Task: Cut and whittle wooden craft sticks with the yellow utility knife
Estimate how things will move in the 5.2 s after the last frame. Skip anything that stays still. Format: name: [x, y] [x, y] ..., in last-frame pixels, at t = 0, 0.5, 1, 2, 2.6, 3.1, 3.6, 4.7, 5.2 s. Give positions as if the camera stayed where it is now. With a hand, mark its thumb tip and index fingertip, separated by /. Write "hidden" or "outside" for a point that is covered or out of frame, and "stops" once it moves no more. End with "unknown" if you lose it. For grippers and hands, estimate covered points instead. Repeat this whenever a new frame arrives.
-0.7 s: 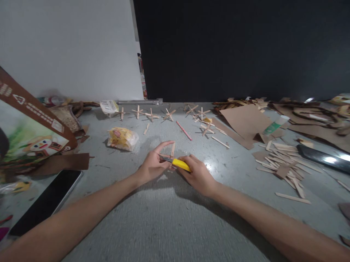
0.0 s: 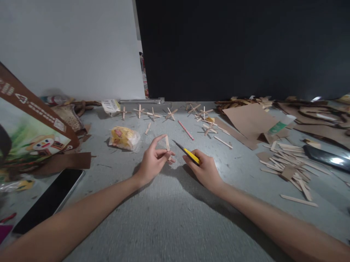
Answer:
yellow utility knife: [189, 154] [189, 152] [188, 162] [190, 155] [187, 156] [186, 159] [186, 159] [181, 161] [181, 162]
wooden craft stick: [168, 146] [168, 146] [178, 164] [166, 140] [170, 142] stops
left hand: [175, 150]/[167, 136] [169, 146]/[171, 144] [179, 162]/[176, 157] [166, 148]/[167, 156] [167, 151]/[169, 157] [165, 154]/[168, 157] [162, 157]/[168, 158] [165, 153]/[167, 158] [167, 148]/[168, 157]
right hand: [183, 156]/[189, 163] [183, 155]/[188, 160] [182, 166]/[177, 164] [190, 163]/[186, 153] [188, 163]/[182, 155] [188, 164]/[180, 150] [188, 162]/[179, 151] [181, 161]/[175, 153] [180, 160]/[176, 152]

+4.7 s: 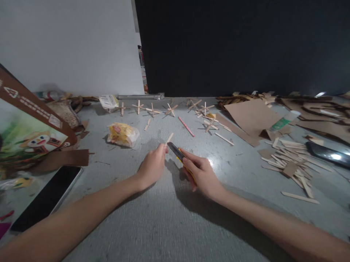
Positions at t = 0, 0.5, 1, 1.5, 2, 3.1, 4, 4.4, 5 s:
yellow utility knife: [181, 158] [181, 159] [180, 161] [182, 154] [182, 156] [181, 156] [180, 156] [181, 156] [187, 149]
left hand: [164, 150]/[167, 155] [166, 145]/[168, 154] [166, 143]/[165, 153] [167, 143]/[168, 152] [166, 146]/[169, 152] [169, 143]/[168, 153] [169, 141]/[167, 152] [169, 142]/[168, 152] [170, 144]/[170, 153]
right hand: [181, 158]/[175, 150] [180, 157]/[175, 149] [179, 158]/[172, 149] [184, 159]/[177, 146] [185, 162]/[177, 147] [181, 158]/[175, 148] [181, 158]/[175, 147] [181, 158]/[176, 147] [187, 150]/[179, 142]

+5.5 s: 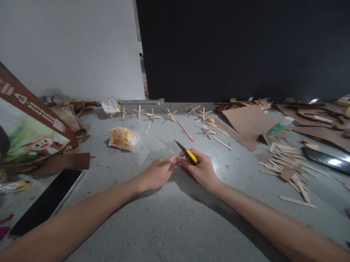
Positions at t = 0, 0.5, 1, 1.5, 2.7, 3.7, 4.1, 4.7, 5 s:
yellow utility knife: [189, 154] [186, 157] [187, 155] [188, 154] [184, 163] [185, 163] [183, 164] [182, 162] [180, 166]
wooden craft stick: [179, 157] [181, 154] [172, 146] [164, 153] [170, 145] [172, 146] [170, 147] [169, 144] [169, 144]
left hand: [176, 163]/[177, 169] [177, 164]/[177, 170] [174, 151]/[170, 162] [171, 148]/[160, 158] [171, 151]/[169, 161] [175, 153]/[173, 161] [175, 151]/[169, 161] [172, 147]/[169, 160] [171, 146]/[168, 158]
right hand: [178, 158]/[180, 159] [180, 160]/[179, 163] [180, 159]/[180, 162] [181, 156]/[189, 166] [186, 171]/[177, 153] [188, 168]/[178, 153] [187, 172]/[178, 154] [184, 167]/[177, 154] [180, 164]/[177, 153]

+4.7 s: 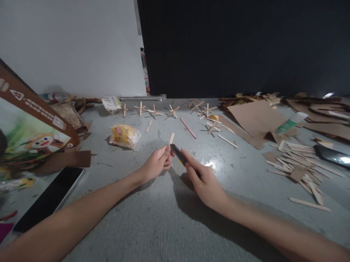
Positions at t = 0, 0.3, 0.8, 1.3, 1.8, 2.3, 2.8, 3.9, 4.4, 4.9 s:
yellow utility knife: [184, 161] [183, 165] [182, 168] [184, 160] [184, 161] [184, 162] [200, 158] [193, 164] [192, 161] [202, 150]
wooden craft stick: [171, 142] [171, 142] [169, 141] [167, 140] [169, 141] [168, 141] [176, 147] [183, 155] [184, 153] [180, 152]
left hand: [174, 145]/[171, 158] [173, 144]/[170, 156] [172, 145]/[167, 158] [173, 146]/[170, 156] [174, 147]/[170, 158] [173, 147]/[169, 157] [180, 158]/[179, 164] [185, 169]/[181, 175] [186, 165]/[180, 172] [184, 161]/[180, 163]
right hand: [186, 166]/[179, 152] [182, 163]/[179, 151] [182, 164]/[173, 157] [186, 168]/[177, 150] [186, 166]/[176, 151] [184, 161]/[177, 149] [185, 159]/[187, 159] [184, 164]/[181, 163] [184, 162]/[180, 162] [191, 150]/[191, 140]

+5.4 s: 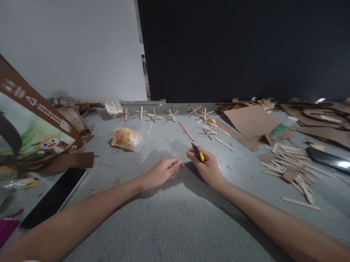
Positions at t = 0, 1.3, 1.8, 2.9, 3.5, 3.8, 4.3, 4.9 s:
yellow utility knife: [199, 154] [188, 162] [187, 164] [185, 166] [183, 165] [182, 165] [184, 163] [185, 163]
wooden craft stick: [180, 163] [164, 146] [167, 148] [168, 148] [167, 147] [164, 147] [167, 146] [170, 148]
left hand: [185, 164]/[183, 171] [170, 153]/[162, 134] [170, 157]/[168, 137] [168, 157]/[170, 139] [170, 155]/[168, 138] [170, 154]/[165, 138] [169, 154]/[166, 134] [168, 156]/[174, 140]
right hand: [186, 153]/[189, 157] [189, 168]/[181, 153] [188, 169]/[179, 155] [187, 171]/[178, 157] [184, 169]/[177, 157] [183, 167]/[176, 157] [186, 169]/[177, 154] [187, 169]/[176, 155]

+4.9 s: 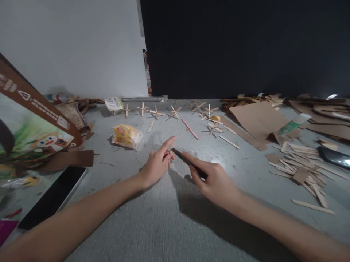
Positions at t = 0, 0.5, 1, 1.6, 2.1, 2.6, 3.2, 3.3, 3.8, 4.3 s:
yellow utility knife: [189, 162] [186, 164] [190, 162] [190, 163] [192, 163] [193, 163] stops
right hand: [191, 169]/[179, 154] [187, 171]/[178, 155] [194, 169]/[180, 155] [194, 169]/[180, 155] [197, 170]/[181, 156] [197, 169]/[182, 157] [197, 165]/[181, 155] [197, 163]/[183, 155] [197, 166]/[183, 152] [198, 167]/[183, 153]

